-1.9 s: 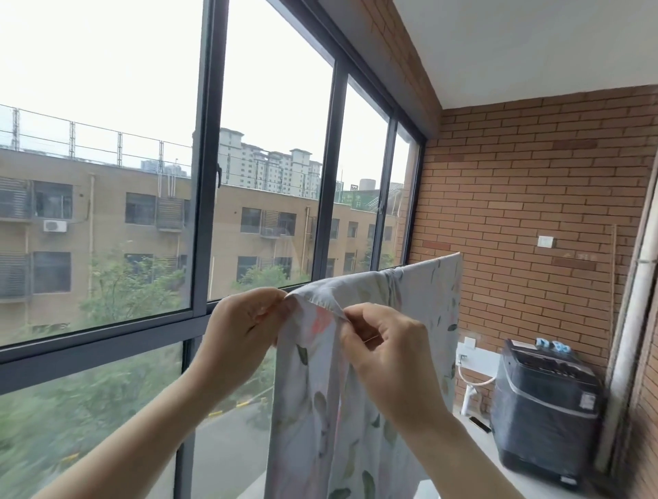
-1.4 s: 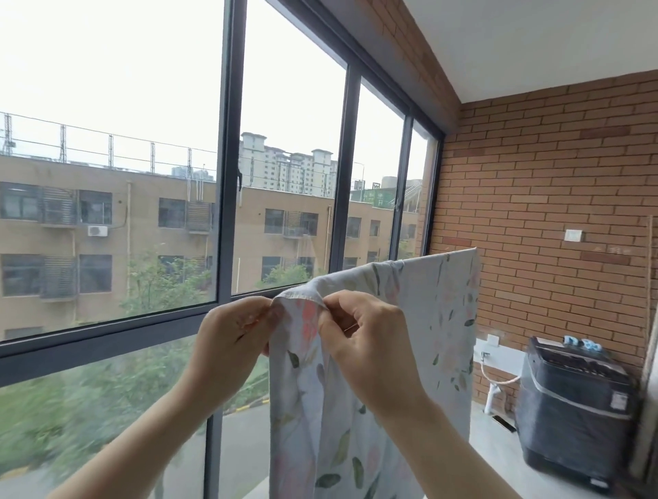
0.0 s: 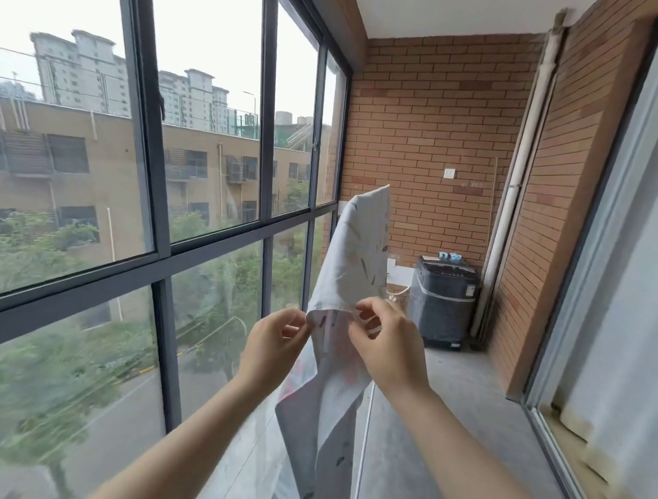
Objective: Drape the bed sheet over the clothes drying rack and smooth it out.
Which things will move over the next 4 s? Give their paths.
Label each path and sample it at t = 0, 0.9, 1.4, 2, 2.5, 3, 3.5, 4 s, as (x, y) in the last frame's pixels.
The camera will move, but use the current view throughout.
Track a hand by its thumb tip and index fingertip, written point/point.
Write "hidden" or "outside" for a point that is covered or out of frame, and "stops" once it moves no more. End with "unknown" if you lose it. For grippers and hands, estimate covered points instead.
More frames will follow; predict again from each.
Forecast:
white floral bed sheet: (344, 288) (331, 324) (335, 325) (304, 370) (299, 396) (308, 413) (338, 302) (338, 302)
left hand: (314, 321)/(311, 333) (298, 248)/(298, 250) (304, 303)/(286, 327) (249, 358)/(221, 386) (260, 417)/(241, 438) (267, 439)/(254, 469) (268, 467)/(266, 465) outside/(408, 496)
right hand: (350, 316)/(353, 309) (310, 173)/(311, 189) (318, 166)/(317, 180) (247, 211)/(249, 223) (248, 285)/(253, 294) (262, 331)/(266, 341) (331, 393)/(333, 397) (491, 493)/outside

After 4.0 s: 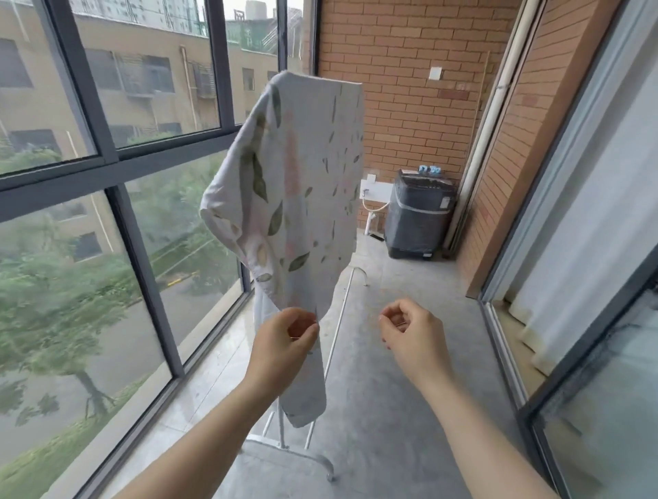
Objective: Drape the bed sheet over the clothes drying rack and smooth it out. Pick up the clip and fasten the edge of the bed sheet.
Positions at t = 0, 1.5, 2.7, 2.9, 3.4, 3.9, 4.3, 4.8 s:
left hand: (314, 327)/(317, 324) (461, 205)/(462, 203) (452, 164)/(452, 163) (454, 159)/(455, 158) (448, 151)/(449, 150) (448, 148)/(449, 147) (441, 150)/(441, 149) (428, 153)/(428, 152)
right hand: (383, 318)/(382, 322) (489, 209)/(489, 208) (469, 168)/(469, 167) (471, 163)/(471, 163) (464, 155)/(463, 154) (462, 151)/(462, 150) (457, 152)/(456, 152) (445, 155)/(445, 156)

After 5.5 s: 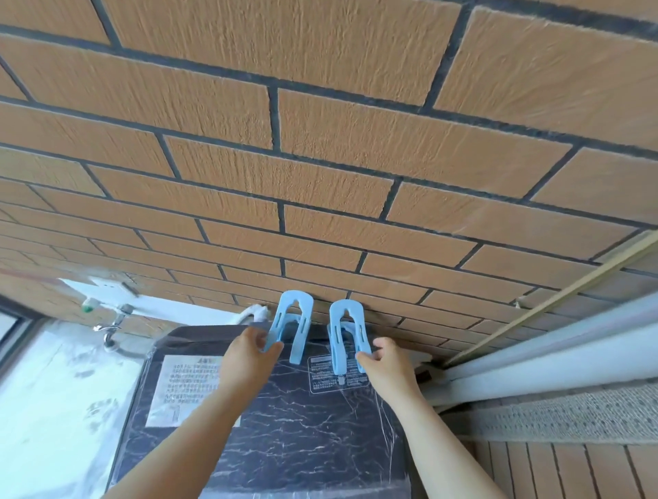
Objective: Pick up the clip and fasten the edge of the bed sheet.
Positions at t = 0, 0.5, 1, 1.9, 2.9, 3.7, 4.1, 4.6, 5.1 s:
light blue U-shaped clip: (290, 324) (276, 372) (261, 446) (254, 449) outside hidden hidden hidden hidden
light blue U-shaped clip: (349, 333) (342, 378) (331, 440) (332, 439) outside hidden hidden hidden hidden
left hand: (278, 338)/(267, 338) (258, 405)/(249, 426) (239, 488)/outside (249, 424)/(226, 444) outside unknown
right hand: (359, 350)/(371, 340) (358, 403)/(368, 421) (347, 475)/(351, 484) (338, 426)/(349, 435) outside unknown

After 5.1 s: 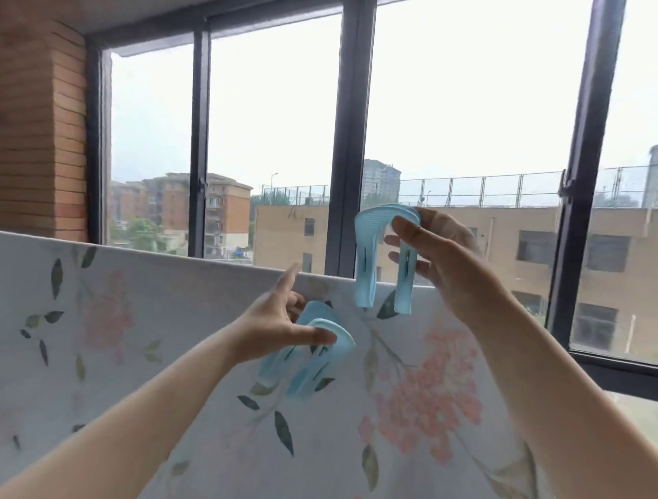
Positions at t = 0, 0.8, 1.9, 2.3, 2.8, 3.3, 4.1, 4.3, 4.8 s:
light blue U-shaped clip: (308, 350) (317, 342) (264, 392) outside outside outside outside outside outside
light blue U-shaped clip: (386, 254) (374, 245) (380, 263) (380, 263) hidden hidden hidden hidden hidden
left hand: (339, 337)/(303, 255) (339, 328)/(326, 273) (274, 379)/(250, 329) outside/(19, 340) outside outside outside outside outside
right hand: (391, 226)/(390, 218) (377, 212)/(386, 210) (343, 293)/(345, 283) (109, 308)/(106, 296) outside outside (23, 246)/(28, 239) (27, 247)/(29, 239) (33, 247)/(30, 240)

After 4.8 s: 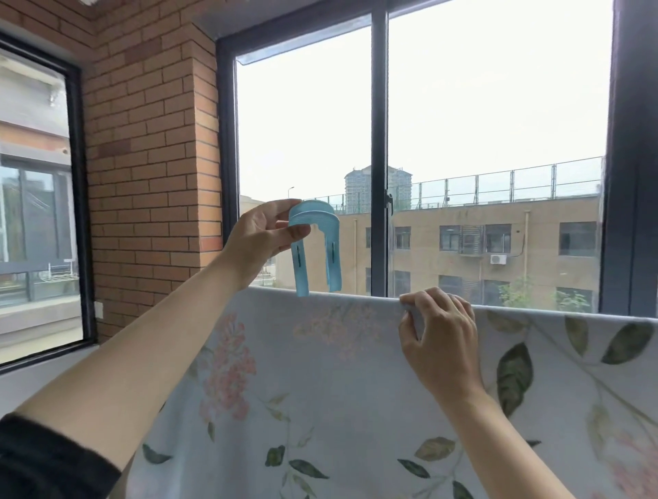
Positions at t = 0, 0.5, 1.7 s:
light blue U-shaped clip: (315, 245) (318, 252) (325, 278)
left hand: (308, 229)/(306, 207) (310, 228)/(314, 214) (322, 258)/(328, 250)

